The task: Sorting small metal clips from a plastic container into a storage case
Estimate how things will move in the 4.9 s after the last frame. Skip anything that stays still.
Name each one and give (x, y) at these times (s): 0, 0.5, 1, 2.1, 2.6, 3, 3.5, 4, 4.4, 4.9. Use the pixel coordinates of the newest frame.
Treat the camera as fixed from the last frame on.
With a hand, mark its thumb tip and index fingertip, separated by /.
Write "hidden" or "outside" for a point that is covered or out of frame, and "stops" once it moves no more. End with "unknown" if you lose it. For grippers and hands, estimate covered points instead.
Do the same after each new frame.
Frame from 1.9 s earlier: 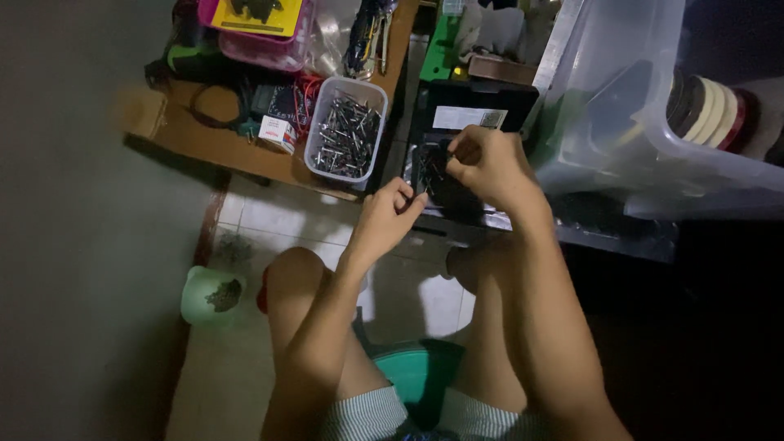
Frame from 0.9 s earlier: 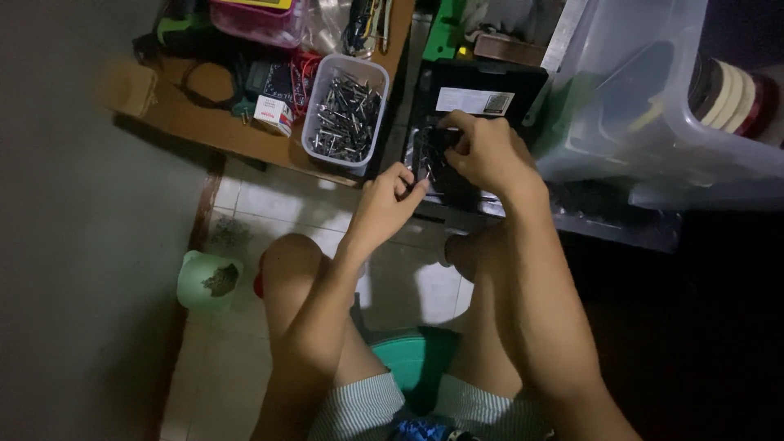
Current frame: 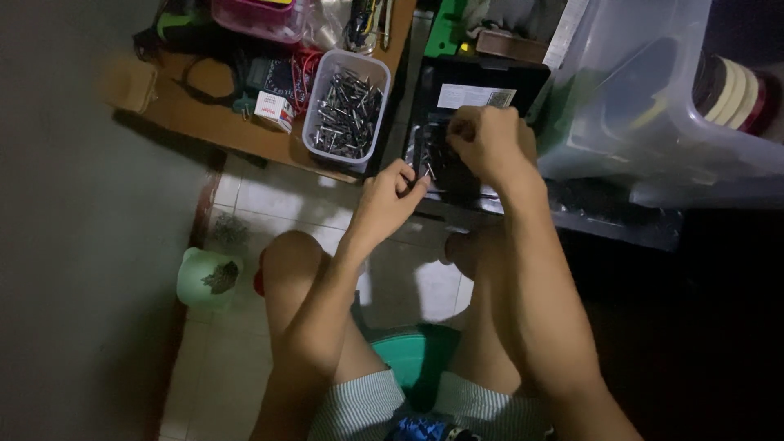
left hand: (424, 182)/(413, 182) (425, 182)/(412, 183) (425, 182)/(413, 186) (405, 196)/(390, 182) (397, 196)/(384, 184) (399, 196)/(388, 184) (399, 198)/(390, 186) (398, 198)/(392, 187) stops
right hand: (454, 140)/(455, 130) (447, 155)/(450, 147) (444, 147)/(440, 140) (340, 137)/(345, 118) (327, 140)/(331, 105) (322, 144)/(333, 108) (319, 142)/(332, 109) (318, 140)/(325, 107) (326, 132)/(329, 119) (336, 126)/(342, 131)

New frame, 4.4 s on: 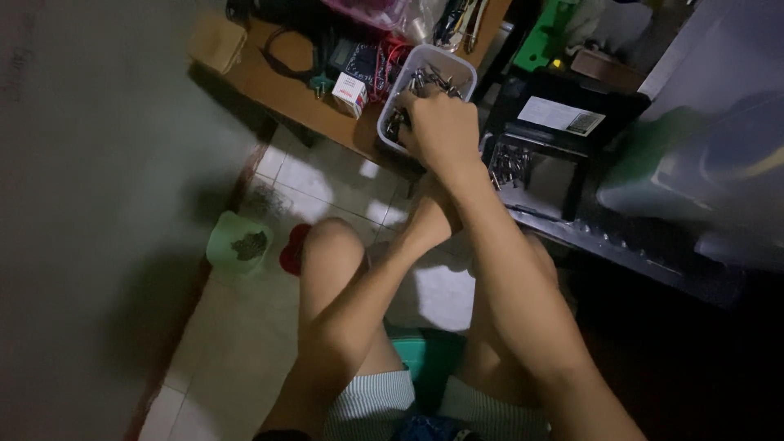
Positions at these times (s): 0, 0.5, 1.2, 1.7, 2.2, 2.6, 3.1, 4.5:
small metal binder clip: hidden hidden hidden hidden (415, 111) (437, 105) (471, 116) (503, 171)
left hand: (460, 203)/(455, 190) (462, 203)/(459, 192) (462, 205)/(463, 196) (460, 206)/(463, 198) (464, 207)/(462, 205) (488, 192)/(459, 202) (489, 191)/(465, 201) (492, 187)/(483, 195)
right hand: (404, 124)/(408, 112) (417, 121)/(421, 126) (400, 130)/(406, 110) (406, 129)/(413, 112) (424, 106)/(424, 110) (448, 95)/(447, 106) (483, 110)/(476, 115) (518, 165)/(519, 166)

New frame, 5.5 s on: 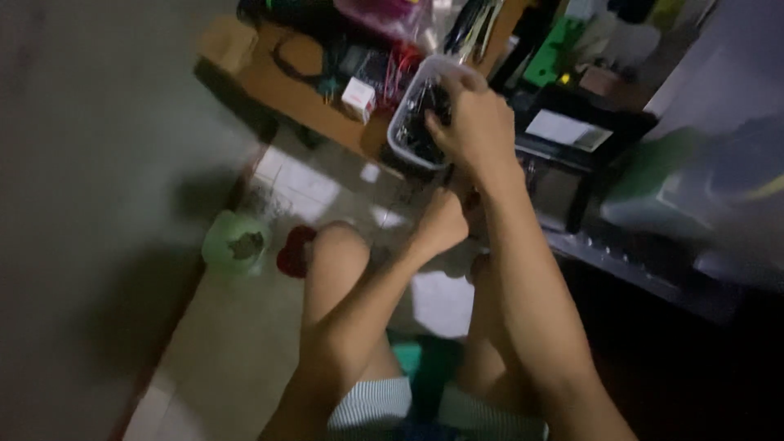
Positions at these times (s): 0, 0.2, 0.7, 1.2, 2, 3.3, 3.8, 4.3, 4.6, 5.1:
small metal binder clip: hidden hidden hidden hidden hidden (454, 94) (480, 112) (527, 156) (533, 173) (512, 187)
left hand: (459, 212)/(469, 203) (464, 207)/(470, 203) (453, 216)/(457, 218) (459, 215)/(466, 214) (457, 214)/(468, 204) (496, 199)/(468, 212) (490, 203)/(470, 212) (498, 199)/(484, 207) stops
right hand: (430, 116)/(438, 70) (420, 110)/(445, 84) (420, 111)/(447, 79) (423, 112)/(443, 79) (431, 113)/(448, 105) (460, 93)/(457, 101) (483, 115)/(481, 110) (535, 166)/(533, 163) (543, 181)/(541, 173) (526, 193)/(520, 180)

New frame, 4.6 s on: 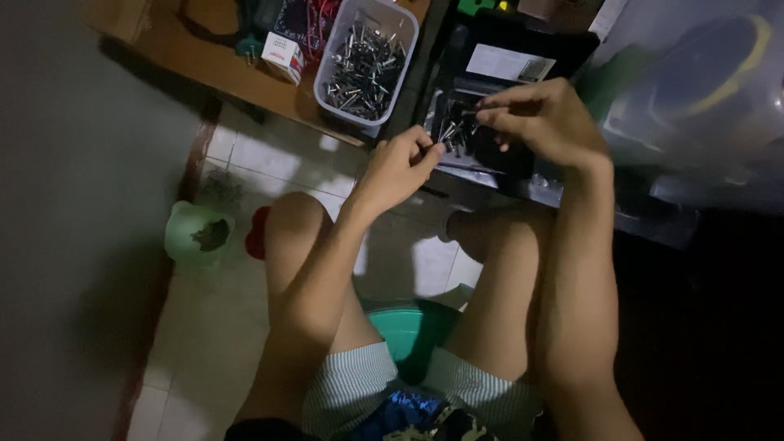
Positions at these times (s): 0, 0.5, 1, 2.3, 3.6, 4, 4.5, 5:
small metal binder clip: (469, 113) (453, 131) (454, 136) (456, 129) hidden hidden hidden hidden
left hand: (441, 147)/(429, 157) (442, 147)/(430, 160) (436, 148)/(431, 153) (442, 131)/(428, 157) (439, 132)/(427, 150) (428, 152)/(424, 148) (428, 150)/(422, 151) (423, 152)/(422, 142)
right hand: (480, 120)/(478, 112) (467, 136)/(461, 123) (465, 144)/(459, 128) (458, 155)/(460, 144) (454, 100)/(450, 94) (379, 86)/(377, 60) (380, 73)/(354, 52) (379, 76)/(358, 55)

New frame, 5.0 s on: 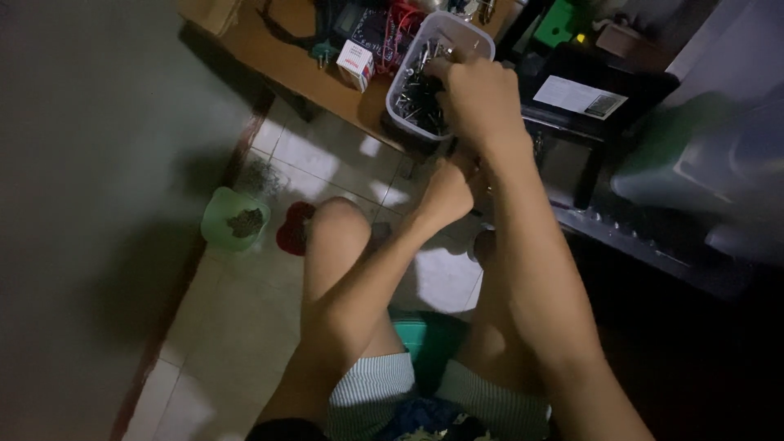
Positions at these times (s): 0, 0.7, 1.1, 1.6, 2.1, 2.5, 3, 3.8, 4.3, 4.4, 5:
small metal binder clip: hidden hidden hidden hidden (472, 65) (530, 117) (526, 158) stops
left hand: (481, 172)/(481, 162) (481, 169)/(477, 166) (482, 169)/(478, 162) (485, 166)/(486, 164) (483, 167)/(464, 179) (502, 149)/(488, 181) (506, 143)/(494, 176) (507, 143)/(497, 178) (505, 144)/(497, 180) (506, 144)/(496, 180) (510, 150)/(492, 179)
right hand: (452, 94)/(434, 72) (445, 94)/(441, 82) (450, 85)/(442, 78) (437, 69)/(439, 57) (479, 72)/(478, 73) (540, 122)/(537, 120) (537, 164)/(534, 158) (537, 169)/(529, 166) (537, 160)/(528, 154) (538, 160)/(530, 153) (549, 162)/(536, 159)

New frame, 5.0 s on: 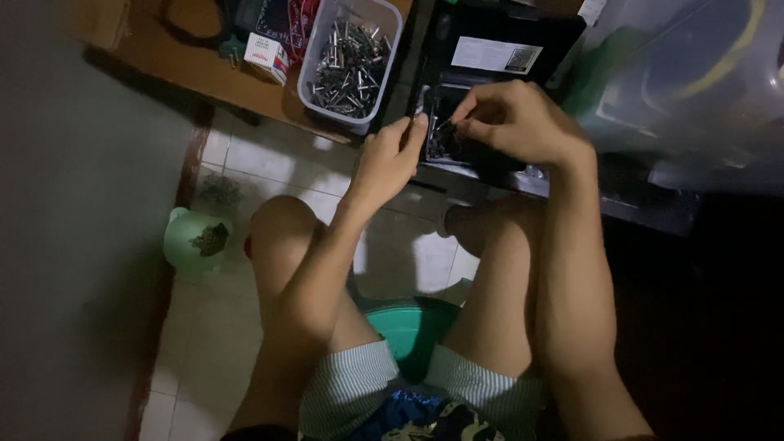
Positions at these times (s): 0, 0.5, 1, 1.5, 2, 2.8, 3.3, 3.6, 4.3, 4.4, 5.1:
left hand: (424, 118)/(416, 152) (423, 118)/(414, 152) (424, 118)/(414, 152) (444, 143)/(417, 152) (441, 142)/(415, 152) (411, 153)/(412, 146) stops
right hand: (466, 125)/(454, 123) (458, 138)/(457, 124) (455, 124)/(448, 122) (461, 138)/(461, 136) (453, 97)/(458, 106) (354, 86)/(363, 44) (356, 81)/(367, 61) (353, 95)/(362, 58) (371, 84)/(371, 67) (369, 81)/(368, 65) (354, 72)/(354, 56)

